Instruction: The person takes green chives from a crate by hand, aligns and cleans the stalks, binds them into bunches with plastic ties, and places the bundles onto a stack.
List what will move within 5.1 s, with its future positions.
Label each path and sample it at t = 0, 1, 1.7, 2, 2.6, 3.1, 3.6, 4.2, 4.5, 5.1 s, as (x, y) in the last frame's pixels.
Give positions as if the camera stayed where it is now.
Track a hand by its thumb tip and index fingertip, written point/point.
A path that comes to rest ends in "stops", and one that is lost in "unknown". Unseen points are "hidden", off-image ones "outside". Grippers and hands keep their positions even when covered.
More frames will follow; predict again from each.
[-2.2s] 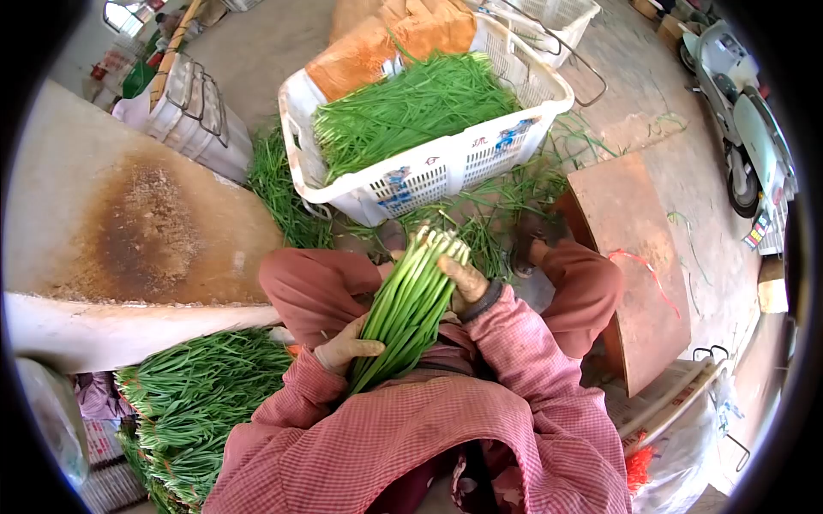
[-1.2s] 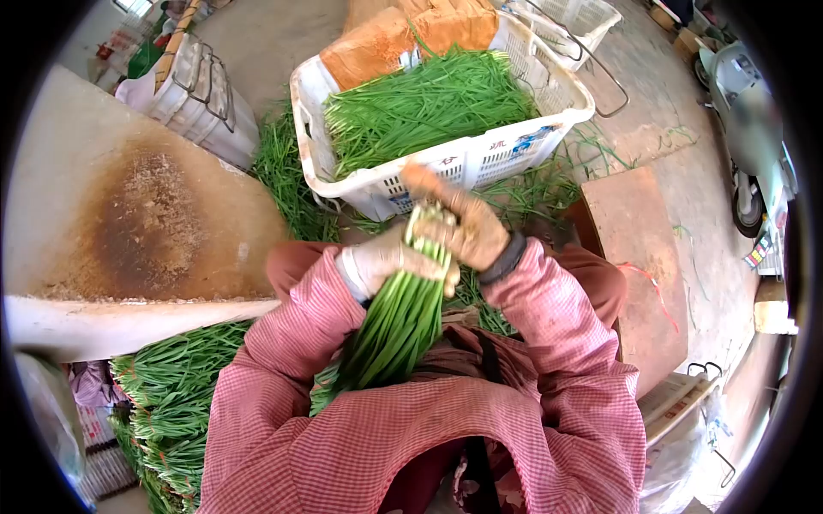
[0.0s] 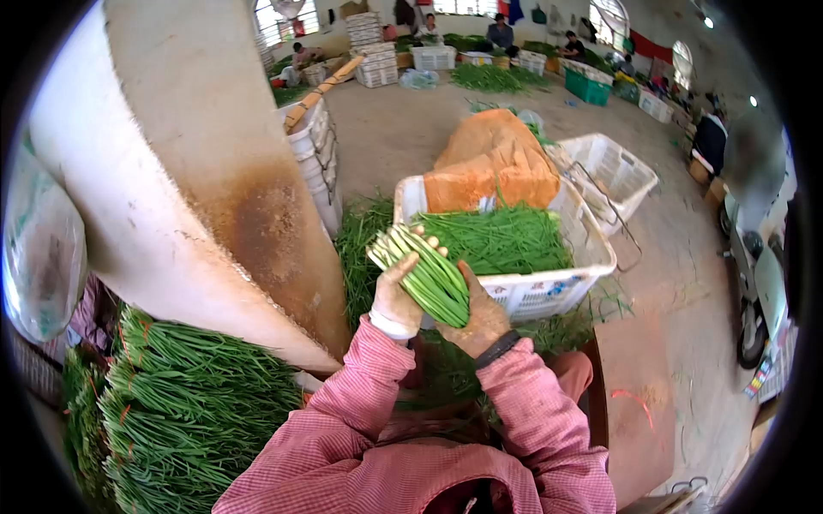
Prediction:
bunch of green chives: (427, 279) (394, 341) (432, 327) (427, 325) (428, 287) (458, 300) (442, 237) (437, 290) (435, 290) (418, 215)
left hand: (414, 259)/(419, 231) (385, 309)/(372, 268) (399, 294)/(416, 290) (418, 303)/(434, 286) (364, 227)/(365, 228) (393, 251)/(386, 251) (388, 219)/(376, 192) (334, 241)/(329, 224) (344, 244)/(337, 226) (304, 183)/(297, 164)
right hand: (434, 322)/(460, 258) (400, 370)/(417, 329) (427, 354)/(436, 327) (424, 356)/(439, 318) (525, 334)/(521, 327) (421, 328)/(416, 335) (532, 368)/(535, 358) (526, 361)/(529, 347) (507, 343)/(513, 327) (547, 361)/(545, 358)

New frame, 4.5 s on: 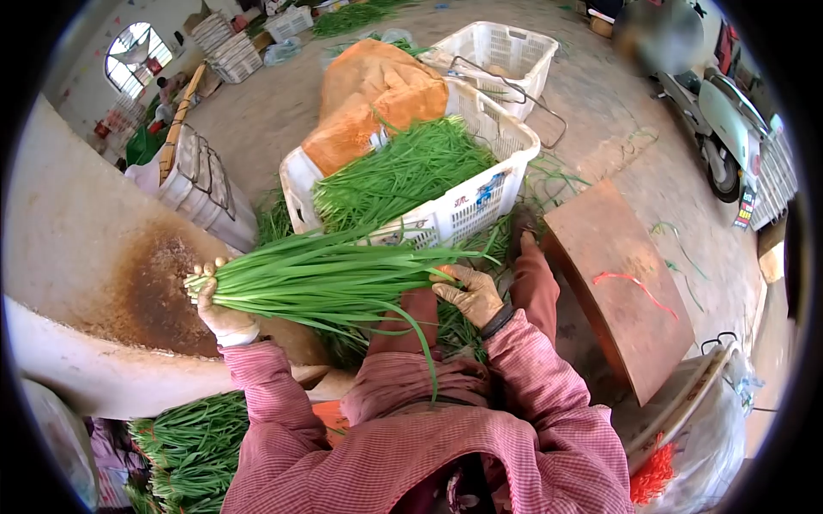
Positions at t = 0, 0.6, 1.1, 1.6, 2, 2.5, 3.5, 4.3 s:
bunch of green chives: (321, 278) (205, 248) (386, 300) (386, 293) (389, 292) (408, 290) (243, 262) (200, 275)
left hand: (212, 284)/(199, 269) (90, 307)/(77, 297) (458, 387)/(462, 386) (465, 381)/(466, 380) (474, 390)/(482, 384) (487, 385)/(498, 377) (241, 232)/(230, 205) (265, 312)/(226, 282)
right hand: (437, 291)/(436, 269) (504, 278)/(502, 275) (508, 298)/(508, 286) (431, 303)/(429, 276) (471, 240)/(472, 239) (383, 193)/(376, 181) (301, 316)/(297, 200) (198, 311)/(195, 256)

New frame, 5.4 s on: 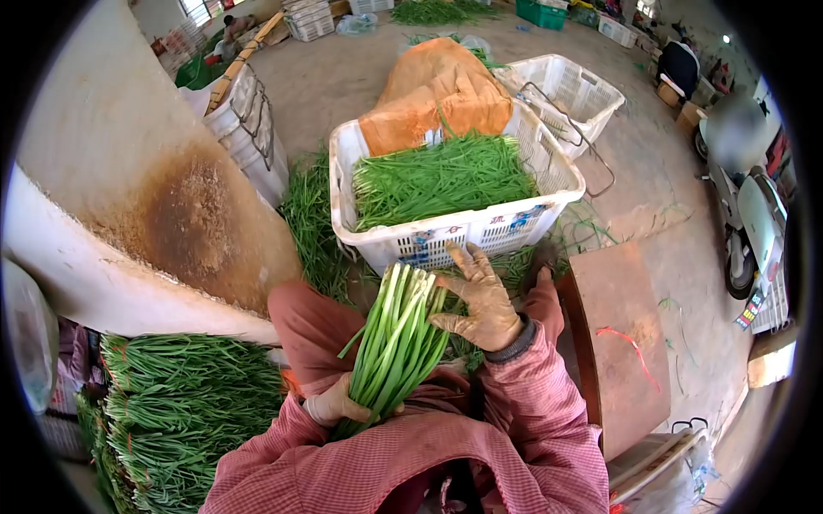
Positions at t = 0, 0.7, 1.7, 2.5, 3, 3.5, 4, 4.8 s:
bunch of green chives: (393, 347) (399, 341) (402, 362) (418, 344) (413, 339) (395, 342) stops
left hand: (376, 419)/(400, 386) (380, 405)/(400, 370) (401, 408)/(380, 352) (400, 399)/(385, 340) (395, 387)/(413, 365) (383, 364)/(404, 354) (371, 351)/(393, 355) (374, 369)/(394, 350)
right hand: (434, 319)/(437, 279) (440, 319)/(434, 310) (391, 300)/(382, 303) (432, 292)/(400, 292) (490, 270)/(460, 274) (444, 322)/(438, 316) (574, 242)/(576, 237) (430, 324)/(433, 320)

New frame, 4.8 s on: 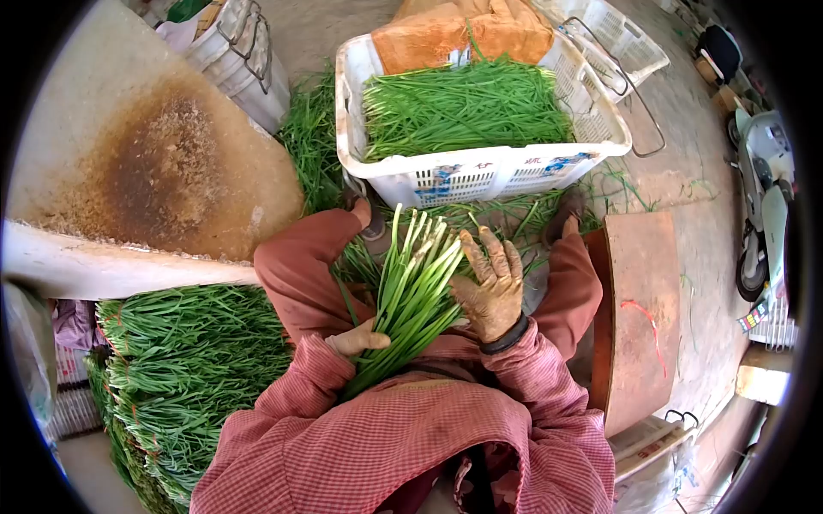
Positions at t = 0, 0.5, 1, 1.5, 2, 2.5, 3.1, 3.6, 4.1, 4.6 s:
bunch of green chives: (406, 302) (413, 300) (405, 302) (386, 281) (289, 138) (229, 150) (483, 289) (478, 285) (489, 286) (523, 295)
left hand: (387, 340)/(410, 310) (394, 358)/(411, 318) (394, 354)/(410, 315) (384, 326)/(395, 291) (399, 168)/(392, 149) (278, 165)/(318, 127) (471, 251)/(454, 213) (393, 194)/(417, 193) (369, 171)/(379, 172) (411, 238)/(418, 239)
right hand: (457, 288)/(461, 284) (565, 243)/(570, 238) (458, 275)/(462, 276) (466, 297)/(488, 263) (357, 166)/(356, 98) (339, 208)/(326, 88) (499, 316)/(477, 299) (498, 307)/(481, 296) (493, 320)/(485, 302) (516, 339)/(512, 308)

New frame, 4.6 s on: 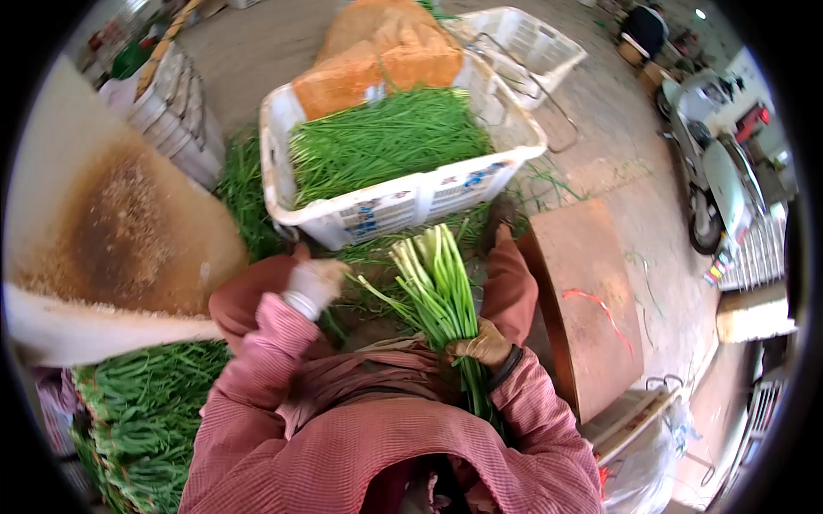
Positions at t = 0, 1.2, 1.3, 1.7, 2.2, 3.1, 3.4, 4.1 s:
bunch of green chives: (446, 306) (581, 334) (612, 277) stops
bunch of green chives: hidden hidden hidden hidden (333, 189) (341, 157) (370, 136) (376, 149)
left hand: (339, 273)/(347, 273) (278, 188)/(263, 177) (281, 187)/(270, 177) (281, 186)/(269, 174) (282, 186)/(265, 176) (284, 189)/(271, 176) (340, 170)/(307, 144) (365, 150)/(371, 144)
right hand: (452, 348)/(443, 321) (618, 253)/(633, 240) (583, 208)/(594, 186) (325, 187)/(310, 161) (330, 207)/(327, 188) (330, 160)/(328, 147) (366, 130)/(363, 117) (369, 154)/(357, 126)

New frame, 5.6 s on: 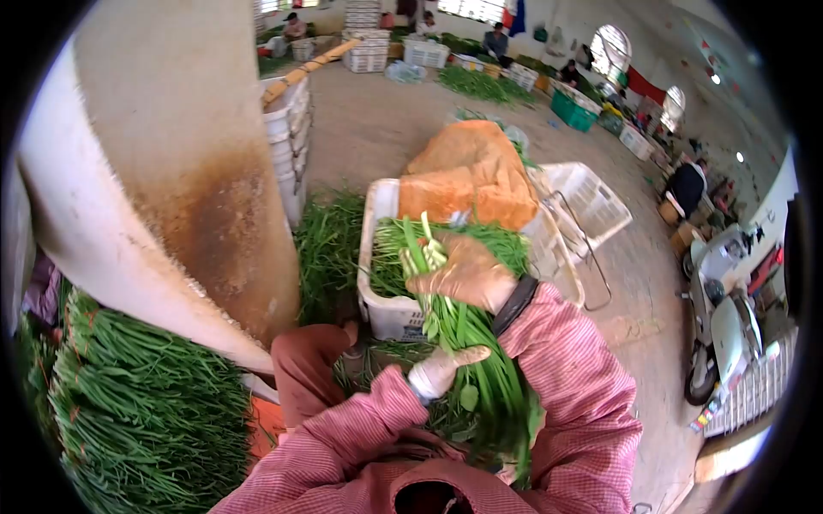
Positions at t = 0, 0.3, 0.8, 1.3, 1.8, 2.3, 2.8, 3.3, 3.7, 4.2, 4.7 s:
bunch of green chives: (465, 332) (305, 280) (452, 296) (334, 405) (321, 414) (319, 414) (327, 411) (318, 407) (334, 384) (361, 367) (384, 307)
left hand: (471, 349)/(485, 345) (280, 274)/(309, 255) (419, 403)/(421, 363) (275, 458)/(282, 437) (255, 438)/(256, 411) (258, 448)/(253, 424) (283, 463)/(283, 447) (278, 481)/(286, 467) (295, 461)/(300, 454) (304, 448)/(317, 421) (308, 357)/(321, 335)
right hand: (413, 289)/(417, 240) (312, 320)/(320, 221) (456, 303)/(451, 283) (406, 354)/(392, 349) (464, 364)/(457, 365) (440, 387)/(448, 378) (444, 370)/(435, 371) (505, 381)/(498, 381) (403, 396)/(409, 390) (418, 353)/(412, 347) (458, 410)/(459, 401)

